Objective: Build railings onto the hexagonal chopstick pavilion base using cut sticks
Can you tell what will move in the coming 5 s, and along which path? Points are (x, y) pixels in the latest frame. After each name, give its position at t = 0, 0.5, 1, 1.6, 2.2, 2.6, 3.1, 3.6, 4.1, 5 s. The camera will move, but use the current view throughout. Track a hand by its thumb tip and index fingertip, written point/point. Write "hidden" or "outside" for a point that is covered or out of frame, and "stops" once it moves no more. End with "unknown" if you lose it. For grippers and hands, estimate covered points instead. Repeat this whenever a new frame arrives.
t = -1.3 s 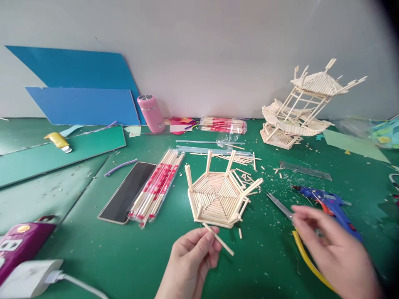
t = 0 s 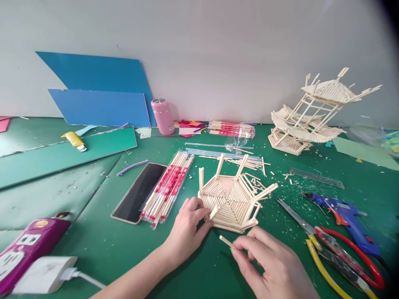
short cut chopstick piece: (229, 244) (249, 214) (251, 164) (232, 168) (229, 173) (229, 172) (230, 173) (230, 172) (230, 172) (233, 178)
hexagonal chopstick pavilion base: (228, 201) (234, 199) (235, 186) (232, 187) (231, 188) (231, 188) (231, 188) (231, 188) (232, 189) (230, 191)
left hand: (210, 219)/(214, 223) (222, 212)/(221, 219) (227, 175)/(228, 187) (220, 170)/(220, 186) (218, 171)/(218, 186) (218, 172)/(218, 186) (218, 172)/(219, 186) (218, 171)/(218, 187) (218, 171)/(220, 186) (232, 172)/(228, 181)
right hand: (243, 250)/(235, 256) (258, 222)/(255, 227) (255, 168)/(251, 173) (243, 168)/(248, 179) (246, 169)/(256, 181) (246, 169)/(257, 177) (249, 170)/(262, 176) (250, 169)/(262, 177) (246, 169)/(261, 182) (245, 172)/(255, 186)

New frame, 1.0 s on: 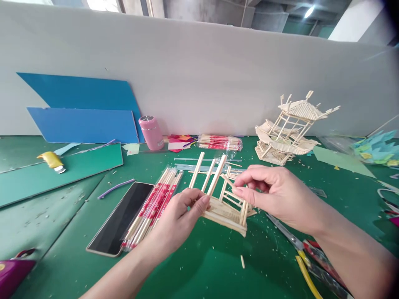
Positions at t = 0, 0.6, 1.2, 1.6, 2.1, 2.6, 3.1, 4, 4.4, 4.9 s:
short cut chopstick piece: (234, 187) (216, 190) (214, 195) (214, 195) (214, 196) (215, 195) (214, 195) (218, 201) (220, 205) (224, 207)
hexagonal chopstick pavilion base: (221, 208) (219, 208) (218, 210) (218, 210) (218, 209) (218, 210) (219, 210) (217, 213) (217, 217) (219, 217)
left hand: (211, 198)/(213, 210) (205, 193)/(205, 209) (203, 194)/(204, 209) (203, 194)/(204, 209) (203, 195)/(205, 210) (203, 194)/(204, 211) (203, 194)/(205, 209) (216, 194)/(214, 203) (223, 203)/(214, 209) (223, 206)/(213, 211)
right hand: (236, 191)/(234, 195) (227, 190)/(232, 202) (229, 191)/(239, 203) (230, 191)/(240, 199) (233, 192)/(243, 199) (233, 191)/(244, 201) (229, 191)/(243, 205) (228, 194)/(238, 209) (226, 199)/(238, 213) (246, 181)/(253, 176)

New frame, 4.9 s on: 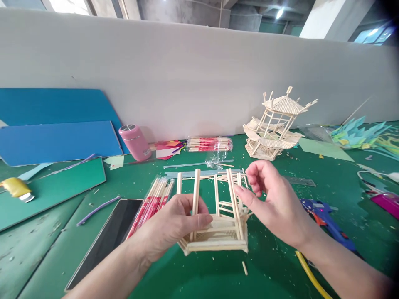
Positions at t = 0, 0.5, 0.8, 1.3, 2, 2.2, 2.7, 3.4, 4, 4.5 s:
hexagonal chopstick pavilion base: (215, 230) (216, 229) (216, 226) (217, 225) (216, 225) (216, 225) (217, 225) (231, 223) stops
left hand: (217, 219)/(207, 226) (214, 214)/(206, 224) (214, 215)/(206, 223) (216, 213)/(207, 222) (219, 211)/(209, 221) (219, 210)/(209, 220) (220, 210)/(212, 219) (228, 222)/(233, 218) (226, 225)/(230, 224) (227, 229)/(231, 224)
right hand: (238, 187)/(245, 181) (231, 190)/(231, 208) (229, 188)/(229, 206) (230, 186)/(237, 206) (229, 186)/(235, 205) (229, 186)/(237, 206) (230, 186)/(233, 206) stops

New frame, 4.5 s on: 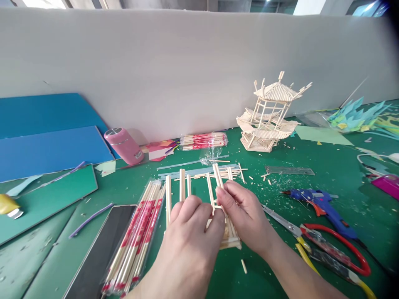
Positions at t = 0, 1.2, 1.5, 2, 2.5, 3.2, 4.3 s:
left hand: (218, 234)/(223, 228) (215, 229)/(223, 235) (215, 224)/(221, 234) (216, 225)/(219, 240) (216, 224)/(219, 240) stops

